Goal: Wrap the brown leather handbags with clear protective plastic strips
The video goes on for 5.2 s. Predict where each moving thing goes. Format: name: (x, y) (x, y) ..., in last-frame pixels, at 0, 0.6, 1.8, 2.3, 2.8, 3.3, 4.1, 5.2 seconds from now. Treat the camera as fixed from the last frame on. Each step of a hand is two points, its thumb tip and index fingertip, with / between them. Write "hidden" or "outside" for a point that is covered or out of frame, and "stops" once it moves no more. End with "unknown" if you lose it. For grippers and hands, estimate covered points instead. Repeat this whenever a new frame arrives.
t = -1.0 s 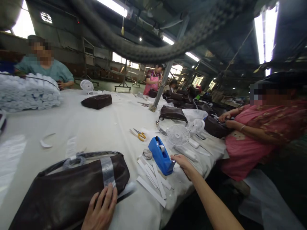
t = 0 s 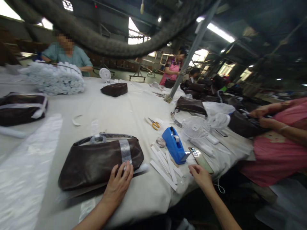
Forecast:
brown leather handbag: (100, 164) (100, 164) (100, 157) (106, 159) (107, 155) (113, 157) (117, 159) (117, 159)
clear plastic strip: (126, 152) (124, 152) (123, 152) (121, 144) (125, 144) stops
clear plastic strip: (94, 128) (94, 128) (94, 128) (94, 128) (94, 128) (94, 128) (98, 130) (91, 135)
piece of clear tape: (189, 161) (127, 157) hidden hidden hidden hidden hidden hidden
left hand: (129, 177)/(133, 166) (128, 175)/(131, 165) (111, 168)/(118, 159) (102, 171)/(101, 155) (72, 160)/(62, 152) (77, 163)/(71, 157) (98, 130)/(95, 132) (88, 140)/(93, 132)
right hand: (188, 164)/(188, 168) (132, 157)/(131, 160) (127, 144)/(127, 136) (108, 152)/(111, 140) (91, 148)/(95, 139) (95, 148)/(98, 140) stops

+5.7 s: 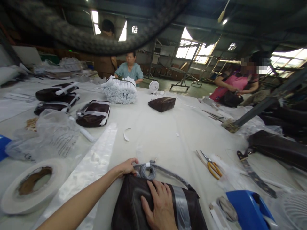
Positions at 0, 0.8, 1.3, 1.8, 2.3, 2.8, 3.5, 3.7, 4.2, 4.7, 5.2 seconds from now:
clear plastic strip: (136, 165) (141, 165) (139, 161) (134, 164) (123, 161) (137, 207) (133, 215) (132, 213) (131, 209) (129, 209) (126, 220)
left hand: (136, 174)/(138, 165) (137, 169)/(145, 159) (139, 164)/(142, 154) (136, 161)/(139, 160) (138, 171)/(136, 169) (137, 188)/(143, 190) outside outside outside outside outside
right hand: (145, 196)/(147, 181) (145, 197)/(147, 183) (145, 197)/(147, 183) (144, 197)/(147, 184) (145, 197)/(148, 184) (146, 197)/(149, 180) (143, 200)/(146, 184) (143, 194)/(143, 182) (128, 190)/(133, 174) outside outside

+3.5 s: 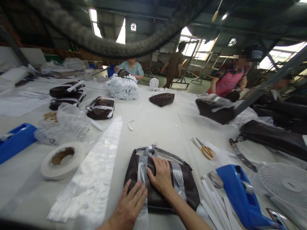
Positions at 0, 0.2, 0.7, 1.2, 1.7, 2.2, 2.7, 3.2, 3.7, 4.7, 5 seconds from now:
clear plastic strip: (142, 176) (141, 176) (140, 175) (139, 173) (137, 179) (138, 178) (137, 178) (138, 171) (138, 173) (140, 181) (140, 185)
left hand: (141, 201)/(147, 190) (139, 206)/(146, 196) (137, 202)/(144, 195) (136, 202)/(143, 196) (131, 204)/(141, 196) (130, 198)/(137, 194) (129, 199)/(137, 194) (131, 197)/(138, 190) (134, 195)/(141, 189) (135, 196)/(142, 189) (137, 198)/(142, 191)
right hand: (149, 168)/(151, 157) (149, 163)/(149, 156) (137, 163)/(140, 152) (146, 202)/(133, 188) (143, 210)/(137, 210) (140, 217)/(133, 212) (141, 225)/(135, 219) (138, 198)/(134, 184) (142, 202)/(140, 187) (145, 220)/(137, 219) outside

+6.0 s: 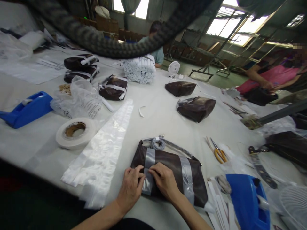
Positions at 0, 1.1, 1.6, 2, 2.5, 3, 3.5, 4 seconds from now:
clear plastic strip: (149, 169) (151, 165) (150, 170) (148, 181) (148, 183) (148, 186) (148, 175) (150, 168)
left hand: (142, 176)/(144, 167) (149, 186)/(155, 175) (146, 173)/(151, 165) (145, 194)/(150, 182) (142, 191)/(149, 184) (141, 189)/(149, 184) (139, 188)/(147, 184) (143, 191)/(147, 186)
right hand: (152, 169)/(149, 172) (153, 165)/(151, 167) (156, 173)/(153, 174) outside outside outside (153, 183)/(149, 186) (153, 166)/(152, 168)

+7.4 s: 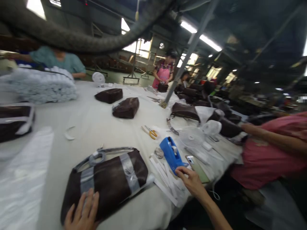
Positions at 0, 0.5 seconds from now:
piece of clear tape: (177, 171) (85, 187)
right hand: (178, 171)/(177, 174) (89, 184)/(90, 188)

